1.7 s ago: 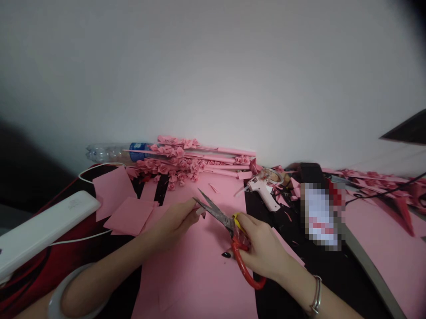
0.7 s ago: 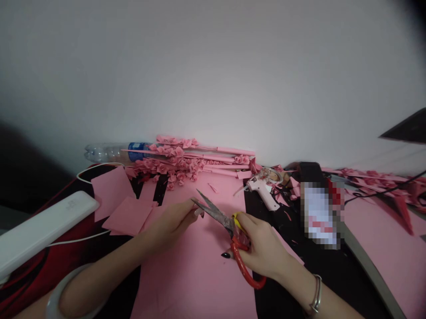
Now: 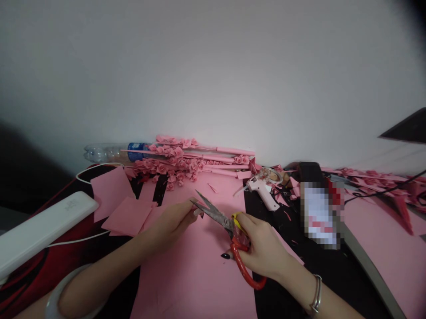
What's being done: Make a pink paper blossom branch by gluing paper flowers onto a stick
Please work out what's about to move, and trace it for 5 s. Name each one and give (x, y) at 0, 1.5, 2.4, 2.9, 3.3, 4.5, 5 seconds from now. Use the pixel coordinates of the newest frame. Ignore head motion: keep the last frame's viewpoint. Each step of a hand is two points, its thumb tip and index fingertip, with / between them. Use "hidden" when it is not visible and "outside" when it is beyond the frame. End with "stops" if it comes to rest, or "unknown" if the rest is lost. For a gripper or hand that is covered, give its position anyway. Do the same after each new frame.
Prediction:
scissors with red and yellow handles: (233, 232) (234, 234) (233, 235) (234, 236) (248, 203) (285, 188) (288, 188)
left hand: (198, 208)/(196, 220) (198, 209)/(195, 222) (200, 213)/(197, 225) (201, 211)/(198, 225) (198, 206)/(208, 207) (199, 213)/(198, 216) unknown
right hand: (238, 244)/(243, 238) (227, 241)/(249, 243) (231, 251)/(242, 243) (228, 243)/(243, 244) (250, 210)/(253, 210) (285, 192)/(290, 193) (281, 188)/(279, 184)

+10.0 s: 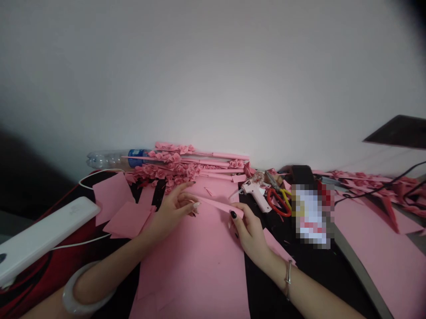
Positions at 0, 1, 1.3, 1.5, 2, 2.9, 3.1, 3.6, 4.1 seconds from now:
small pink paper piece: (216, 205) (211, 215) (218, 210) (222, 229) (215, 222) (214, 214) (214, 216) stops
left hand: (196, 203)/(195, 185) (206, 206)/(210, 218) (205, 211)/(207, 194) (217, 234)/(225, 224) (210, 214)/(204, 229) unknown
right hand: (233, 213)/(228, 210) (221, 230)/(219, 231) (226, 225)/(228, 230) (221, 231)/(226, 239) (224, 218)/(221, 231) (225, 218)/(192, 211) (224, 218)/(192, 212) (227, 222)/(192, 215) (220, 222)/(199, 221)

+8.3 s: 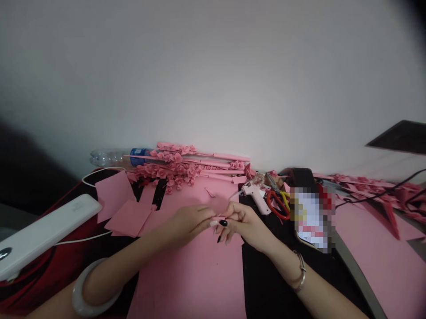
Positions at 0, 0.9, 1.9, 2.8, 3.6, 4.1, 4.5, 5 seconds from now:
small pink paper piece: (219, 215) (216, 216) (214, 215) (215, 219) (216, 221) (214, 225) (215, 214) (207, 215)
left hand: (215, 219)/(208, 230) (208, 218)/(207, 220) (207, 218)/(201, 223) (207, 219)/(208, 223) (209, 219)/(205, 220) (210, 227)/(210, 225) (206, 212)/(207, 211) (216, 216)/(215, 230)
right hand: (221, 221)/(225, 220) (229, 223)/(224, 217) (222, 228)/(221, 222) (227, 234)/(223, 221) (224, 240)/(221, 227) (224, 228)/(220, 228) (228, 216)/(227, 226) (224, 227)/(222, 237)

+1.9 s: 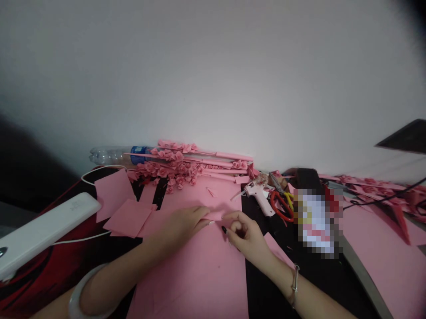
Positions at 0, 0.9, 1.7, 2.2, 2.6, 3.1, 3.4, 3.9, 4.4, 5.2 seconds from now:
small pink paper piece: (216, 216) (217, 220) (218, 222) (216, 227) (217, 215) (209, 216) (202, 207) (198, 204) stops
white hot glue gun: (258, 195) (258, 195) (258, 195) (258, 195) (258, 195) (258, 195) (258, 195) (258, 188) (268, 190) (244, 215)
left hand: (208, 219)/(203, 224) (208, 220)/(209, 224) (211, 220)/(207, 221) (212, 229)/(211, 226) (208, 213)/(209, 212) (218, 218)/(217, 232) (209, 206)/(208, 218) (206, 202)/(207, 216) (205, 200)/(205, 210) (201, 198)/(201, 206)
right hand: (224, 230)/(223, 223) (230, 237)/(225, 223) (227, 242)/(223, 228) (226, 230)/(223, 229) (231, 218)/(229, 228) (226, 229)/(224, 239) (244, 213)/(239, 209) (260, 198)/(264, 184) (263, 203)/(264, 198) (238, 224)/(243, 237)

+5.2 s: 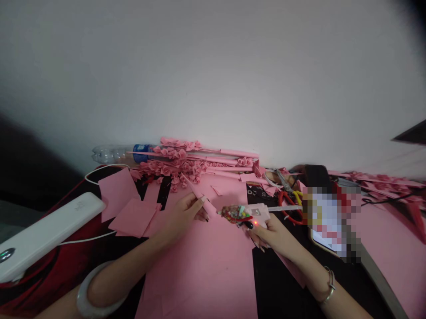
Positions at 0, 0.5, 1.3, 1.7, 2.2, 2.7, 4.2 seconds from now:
small pink paper piece: (203, 200) (204, 202) (203, 203) (203, 203) (204, 202) (200, 201) (185, 195)
white hot glue gun: (252, 215) (251, 216) (251, 216) (251, 217) (249, 217) (257, 205) (271, 199)
left hand: (206, 197)/(207, 206) (209, 198)/(208, 207) (210, 198)/(209, 207) (209, 199)/(209, 207) (210, 199)/(207, 206) (208, 199)/(207, 207) (184, 185)/(184, 191)
right hand: (245, 224)/(251, 237) (246, 227)/(253, 240) (246, 227)/(253, 239) (247, 229)/(252, 239) (247, 226)/(254, 238) (262, 212)/(256, 199) (204, 182)/(198, 183)

